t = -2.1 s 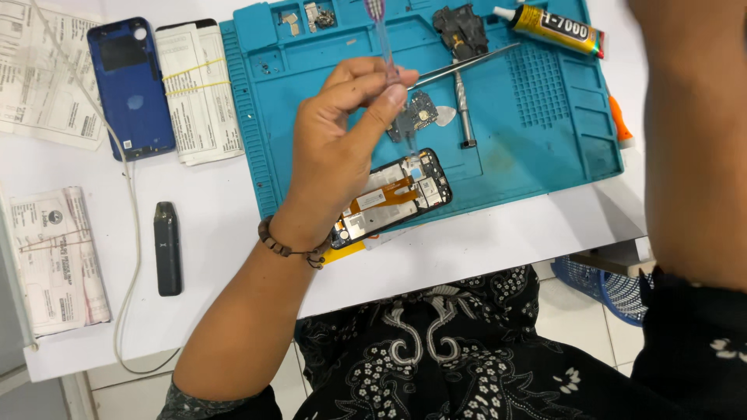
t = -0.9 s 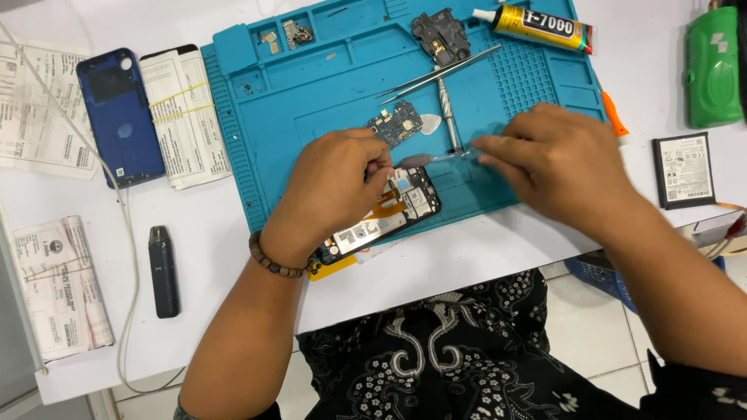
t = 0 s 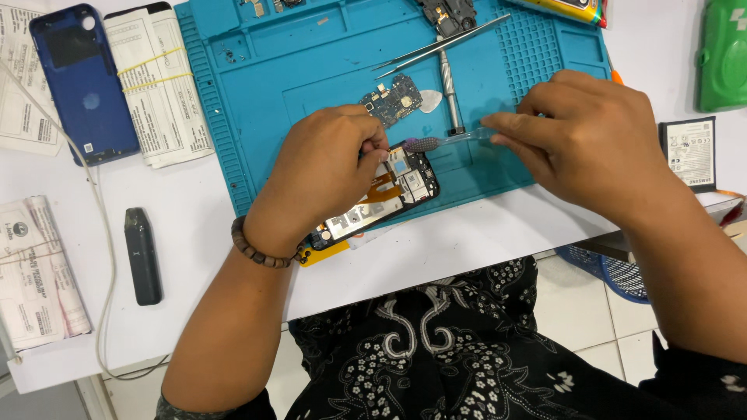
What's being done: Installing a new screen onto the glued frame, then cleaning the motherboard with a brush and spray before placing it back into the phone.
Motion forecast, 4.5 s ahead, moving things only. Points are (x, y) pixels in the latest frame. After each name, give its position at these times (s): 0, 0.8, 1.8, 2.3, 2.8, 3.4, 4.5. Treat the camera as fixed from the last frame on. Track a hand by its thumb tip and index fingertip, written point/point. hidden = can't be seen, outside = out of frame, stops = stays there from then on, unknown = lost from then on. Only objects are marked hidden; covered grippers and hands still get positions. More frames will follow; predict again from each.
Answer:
clear toothbrush with purple bristles: (483, 134) (486, 125) (469, 137) (466, 143) (473, 134) (461, 136) (456, 140)
right hand: (495, 135)/(490, 129) (503, 132)/(497, 122) (479, 139)/(475, 134) (477, 146)/(472, 136) (479, 142)/(483, 139) (472, 139)/(468, 132) (464, 138)/(464, 137)

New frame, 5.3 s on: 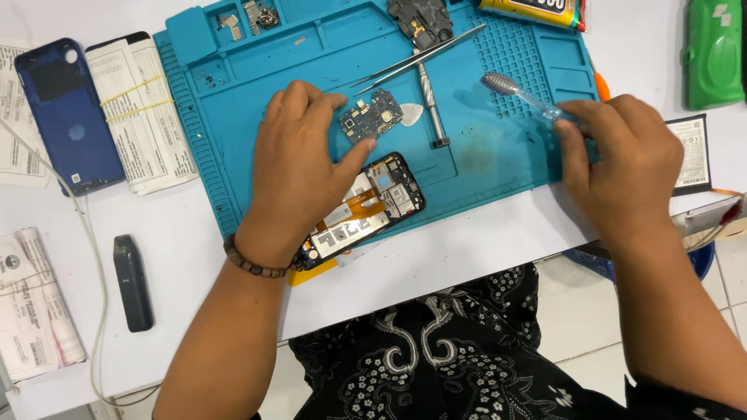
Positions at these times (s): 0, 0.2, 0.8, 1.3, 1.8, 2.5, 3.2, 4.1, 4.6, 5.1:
clear toothbrush with purple bristles: (553, 114) (543, 122) (457, 129) (409, 122) (406, 130) (405, 129) (471, 96) (533, 140) (529, 140) (468, 153)
blue phone motherboard: (370, 117) (371, 118) (360, 133) (359, 136) (360, 133) (362, 133) (365, 131) (395, 143) (399, 151) (388, 139)
left hand: (373, 148)/(346, 107) (368, 146)/(349, 123) (351, 167)/(351, 113) (350, 166)/(342, 84) (348, 161)/(343, 84) (349, 163)/(345, 89) (362, 160)/(347, 120) (374, 152)/(385, 138) (383, 154)/(388, 149) (374, 139)/(379, 140)
right hand: (570, 123)/(565, 115) (556, 131)/(553, 124) (468, 134)/(467, 125) (411, 119)/(410, 117) (407, 125)/(412, 132) (408, 128)/(417, 132) (484, 103)/(482, 94) (548, 139)/(553, 147) (527, 142)/(545, 147) (471, 159)/(464, 140)

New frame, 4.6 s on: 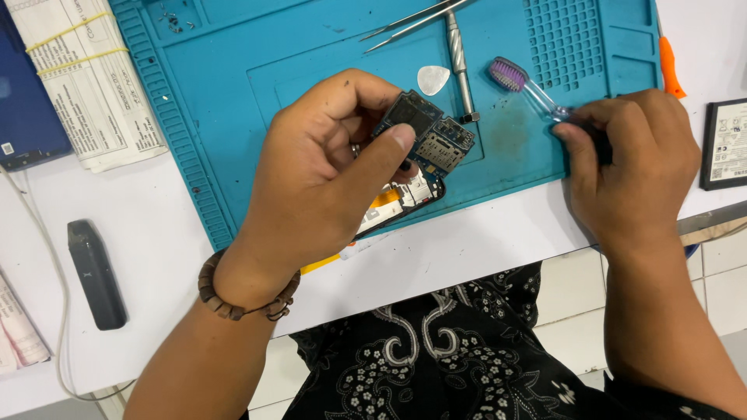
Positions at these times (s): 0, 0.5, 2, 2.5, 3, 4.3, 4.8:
clear toothbrush with purple bristles: (567, 118) (506, 135) (590, 78) stops
blue phone motherboard: (425, 133) (411, 117) (401, 105) (391, 95) (398, 111) stops
left hand: (407, 139)/(413, 131) (394, 117)/(401, 118) (382, 111)/(384, 106) (369, 100)/(376, 96) (377, 110)/(385, 105) (380, 115)/(380, 103) (375, 111)/(387, 96)
right hand: (565, 120)/(587, 127) (512, 145)/(505, 120) (618, 59)/(641, 60) unknown

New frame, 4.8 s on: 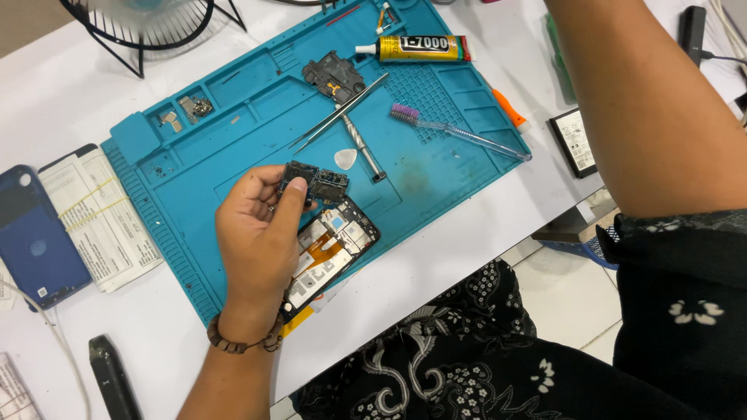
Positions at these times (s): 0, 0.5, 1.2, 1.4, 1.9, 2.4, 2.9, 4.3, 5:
clear toothbrush with purple bristles: (458, 132) (458, 132) (393, 174) (384, 178) (384, 177) (379, 181) (387, 183) (381, 182) (379, 188)
left hand: (299, 189)/(305, 177) (301, 187)/(307, 178) (309, 187)/(317, 185) (298, 184)/(306, 182) (296, 190)/(302, 189) (295, 188)/(302, 189) (301, 189)/(305, 187) (301, 193)/(304, 183) (289, 193)/(291, 183)

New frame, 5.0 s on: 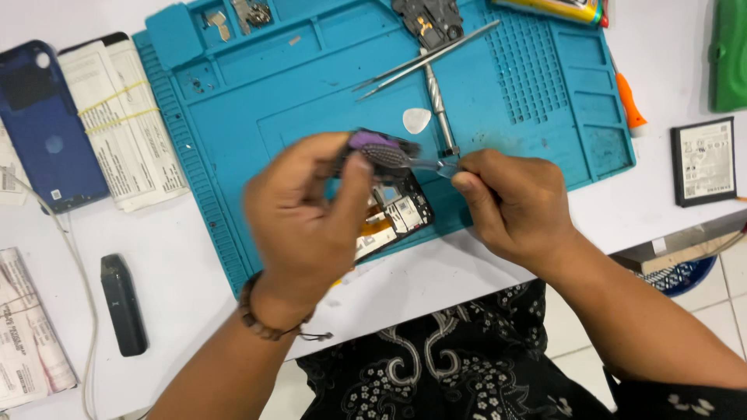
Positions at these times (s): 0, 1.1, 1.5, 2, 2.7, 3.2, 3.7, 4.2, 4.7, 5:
clear toothbrush with purple bristles: (452, 170) (457, 164) (449, 167) (458, 176) (478, 176) (488, 160) (463, 167) (464, 164) (458, 167) (449, 175)
blue phone motherboard: (378, 157) (374, 163) (392, 169) (376, 168) (357, 148) (353, 144) (366, 133) (378, 138) (357, 121) (368, 134)
left hand: (358, 161)/(361, 147) (358, 165)/(356, 162) (374, 170)/(375, 174) (364, 171)/(359, 167) (338, 151)/(339, 144) (329, 149)/(327, 141) (360, 151)/(344, 115) (374, 164)/(351, 127) (363, 152)/(346, 137) (367, 159)/(352, 131)
right hand: (464, 182)/(463, 187) (469, 180)/(468, 187) (465, 180)/(462, 187) (468, 183)/(467, 190) (491, 180)/(482, 198) (496, 169)/(490, 185) (477, 176)/(469, 188) (479, 175)/(470, 185) (470, 179)/(467, 188) (464, 185)/(466, 190)

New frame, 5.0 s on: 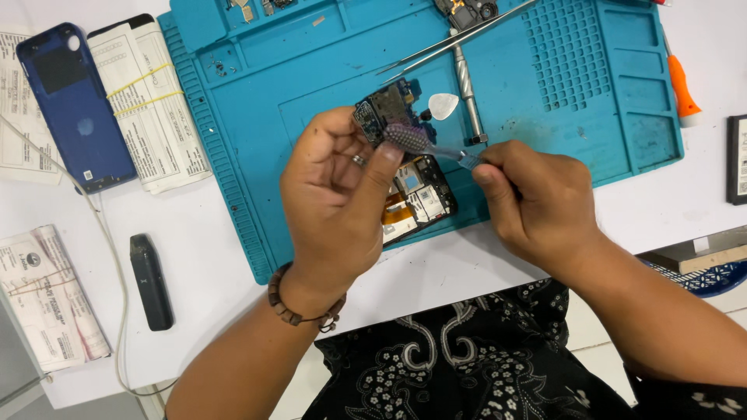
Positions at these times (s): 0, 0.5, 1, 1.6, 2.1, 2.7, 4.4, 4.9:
clear toothbrush with purple bristles: (475, 162) (485, 152) (478, 135) (488, 154) (470, 158) (480, 160) (569, 95) (600, 90)
blue phone motherboard: (391, 119) (420, 154) (423, 136) (376, 107) (399, 122) (383, 119) (432, 73) (418, 50)
left hand: (389, 146)/(375, 116) (413, 188)/(428, 188) (396, 150)/(416, 140) (368, 145)/(400, 150) (348, 146)/(393, 153) (345, 142)/(382, 166) (341, 115)/(388, 135) (398, 250)/(374, 194)
right hand: (491, 174)/(492, 178) (472, 188)/(464, 183) (485, 166)/(479, 151) (498, 164)/(507, 190) (491, 170)/(498, 190) (488, 172)/(497, 190) (465, 75)/(475, 68) (452, 53)/(472, 31)

